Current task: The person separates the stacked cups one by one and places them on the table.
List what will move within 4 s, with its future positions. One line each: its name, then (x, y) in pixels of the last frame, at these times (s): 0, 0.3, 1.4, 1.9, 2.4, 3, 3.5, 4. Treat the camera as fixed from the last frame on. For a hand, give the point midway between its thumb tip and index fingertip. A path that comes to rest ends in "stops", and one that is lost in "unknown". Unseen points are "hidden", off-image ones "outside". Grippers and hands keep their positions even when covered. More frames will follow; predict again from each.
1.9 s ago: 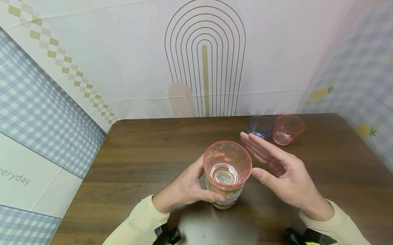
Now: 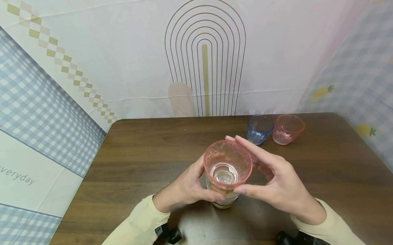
pink translucent cup: (227, 166) (227, 166) (233, 159) (237, 152) (241, 146) (247, 137) (249, 126) hidden
right hand: (237, 163) (236, 164) (243, 158) (247, 153) (251, 146) (257, 136) (259, 125) unknown

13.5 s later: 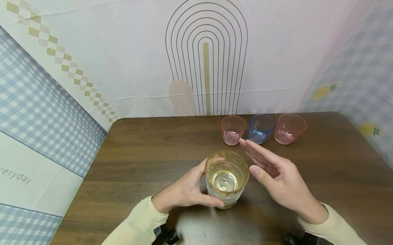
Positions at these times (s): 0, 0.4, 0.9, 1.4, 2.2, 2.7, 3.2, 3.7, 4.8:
right hand: (250, 155) (247, 159) (243, 163) (238, 174) (231, 179) (231, 178) (233, 178) (236, 170) unknown

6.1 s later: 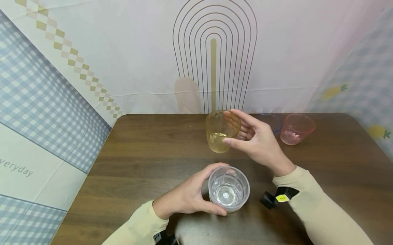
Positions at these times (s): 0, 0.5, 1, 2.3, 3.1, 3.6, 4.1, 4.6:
yellow translucent cup: (222, 131) (221, 129) (217, 130) (215, 137) (214, 135) (212, 132) stops
right hand: (228, 126) (226, 124) (222, 126) (218, 133) (218, 133) (217, 133) (219, 133) (224, 139)

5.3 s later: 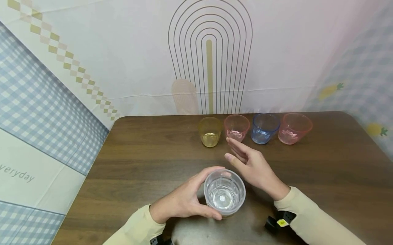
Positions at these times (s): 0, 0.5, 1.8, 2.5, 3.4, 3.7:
right hand: (228, 147) (236, 150) (237, 180) (230, 189) stops

